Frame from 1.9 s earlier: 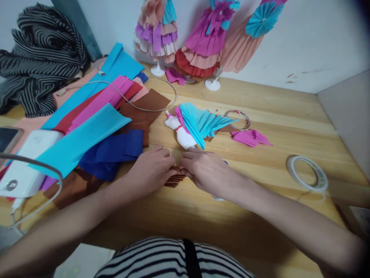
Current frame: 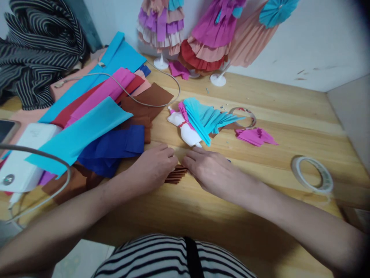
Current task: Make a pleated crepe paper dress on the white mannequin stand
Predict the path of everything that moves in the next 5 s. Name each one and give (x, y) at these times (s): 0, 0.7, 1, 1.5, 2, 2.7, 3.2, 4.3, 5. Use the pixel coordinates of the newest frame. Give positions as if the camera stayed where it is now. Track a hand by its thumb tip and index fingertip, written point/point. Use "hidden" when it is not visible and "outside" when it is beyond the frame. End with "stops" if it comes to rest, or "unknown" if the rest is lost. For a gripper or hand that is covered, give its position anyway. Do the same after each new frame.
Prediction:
pleated brown crepe paper piece: (177, 174) (180, 175) (179, 175) (181, 173) (181, 170) (183, 170) (177, 170) (192, 157) (189, 159)
left hand: (175, 165)/(170, 170) (168, 171)/(168, 175) (168, 167)/(168, 173) (175, 181)/(172, 175) (168, 178)/(174, 179) (166, 170)/(167, 178) (166, 169)/(167, 177) (193, 165)/(190, 170) (189, 158)/(190, 171)
right hand: (192, 164)/(188, 170) (194, 164)/(190, 171) (194, 164)/(189, 170) (194, 164)/(189, 170) (195, 164)/(188, 170) (190, 172)/(189, 172) (181, 170)/(183, 172) (218, 152)/(208, 142) (201, 155)/(199, 165)

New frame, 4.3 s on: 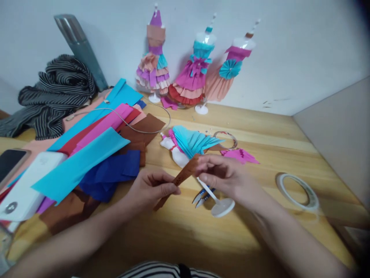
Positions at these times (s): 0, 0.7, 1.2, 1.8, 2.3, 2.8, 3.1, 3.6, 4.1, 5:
left hand: (180, 187)/(179, 192) (176, 181)/(178, 192) (175, 181)/(177, 191) (174, 180)/(177, 191) (174, 182)/(178, 193) (174, 179)/(189, 195) (178, 179)/(184, 187) (184, 184)/(183, 191) (181, 182)/(181, 191) (178, 183)/(181, 199)
right hand: (197, 175)/(192, 165) (181, 178)/(183, 187) (189, 182)/(176, 156) (198, 163)/(193, 157) (190, 185)/(178, 170) (183, 183)/(184, 188) (182, 180)/(183, 184) (180, 184)/(185, 196) (178, 187)/(183, 198) (172, 192)/(180, 200)

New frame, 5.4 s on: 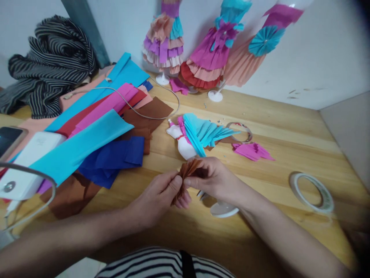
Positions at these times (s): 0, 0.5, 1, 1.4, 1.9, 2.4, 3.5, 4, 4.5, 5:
pleated brown crepe paper piece: (186, 173) (188, 171) (188, 176) (188, 177) (188, 178) (188, 177) (188, 179) (197, 179) (189, 174) (195, 179)
left hand: (184, 175)/(188, 196) (185, 177)/(190, 197) (182, 181)/(181, 195) (167, 180)/(168, 186) (168, 182)/(169, 188) (173, 183)/(170, 188) (181, 184)/(177, 195) (184, 182)/(178, 194) (184, 181)/(180, 192) (187, 184)/(180, 196)
right hand: (182, 182)/(189, 196) (179, 179)/(192, 197) (192, 185)/(190, 174) (189, 185)/(183, 170) (193, 175)/(196, 178) (191, 182)/(186, 168) (193, 173)/(194, 174) (202, 172)/(201, 170) (201, 175)/(195, 178) (194, 190)/(183, 165)

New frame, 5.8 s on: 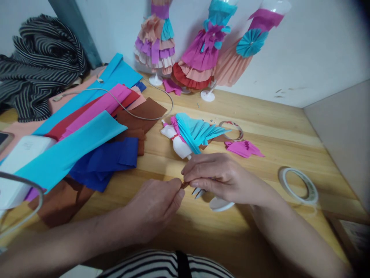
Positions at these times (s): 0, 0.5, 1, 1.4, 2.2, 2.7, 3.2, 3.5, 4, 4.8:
pleated brown crepe paper piece: (184, 185) (188, 180) (182, 184) (184, 178) (186, 172) stops
left hand: (183, 189)/(174, 203) (180, 185)/(174, 199) (179, 191)/(182, 199) (180, 190)/(179, 186) (170, 177)/(172, 180) (166, 174)/(169, 174) (165, 173)/(170, 172) (165, 172)/(169, 172) (168, 173)/(168, 176) (167, 173)/(168, 175)
right hand: (192, 182)/(187, 188) (193, 192)/(181, 169) (184, 183)/(181, 187) (188, 175)/(190, 182) (188, 180)/(179, 165) (190, 168)/(189, 168) (190, 167)/(188, 166) (193, 167)/(189, 159) (191, 166)/(190, 164) (185, 185)/(178, 155)

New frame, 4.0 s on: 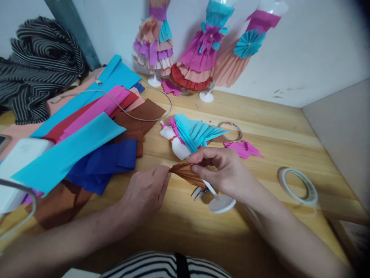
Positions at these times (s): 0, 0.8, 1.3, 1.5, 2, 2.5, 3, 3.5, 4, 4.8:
pleated brown crepe paper piece: (185, 172) (185, 171) (185, 171) (185, 172) (180, 174) (185, 176) (179, 173) (185, 174) (177, 176) (180, 174)
left hand: (167, 175)/(168, 178) (166, 175)/(167, 177) (167, 176)/(166, 184) (168, 176)/(167, 185) (167, 179)/(168, 188) (165, 177)/(167, 187) (165, 177)/(166, 184) (164, 177)/(166, 184) (172, 180)/(173, 182) (178, 191)/(177, 203)
right hand: (190, 168)/(189, 166) (184, 187)/(176, 157) (185, 173)/(180, 170) (185, 174)/(179, 171) (187, 175)/(191, 179) (182, 189)/(174, 162) (187, 172)/(183, 173) (190, 199)/(179, 150) (184, 174)/(186, 186) (182, 192)/(170, 189)

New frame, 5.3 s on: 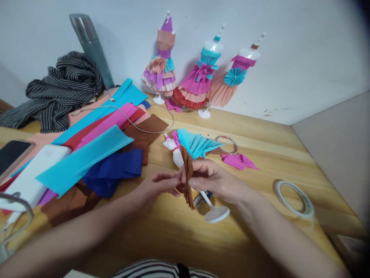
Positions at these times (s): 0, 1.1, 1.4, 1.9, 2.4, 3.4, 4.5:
pleated brown crepe paper piece: (187, 178) (179, 185) (171, 175) (170, 171) (170, 168) (168, 170) (172, 175)
left hand: (182, 183)/(184, 190) (179, 183)/(178, 181) (179, 177)/(173, 178) (180, 175)/(174, 178) (178, 168)/(172, 177) (178, 167)/(174, 180) (180, 179)/(180, 178)
right hand: (189, 186)/(185, 187) (175, 183)/(169, 157) (175, 176)/(181, 179) (171, 180)/(180, 179) (172, 176)/(181, 178) (176, 179)/(180, 188) (184, 182)/(189, 195)

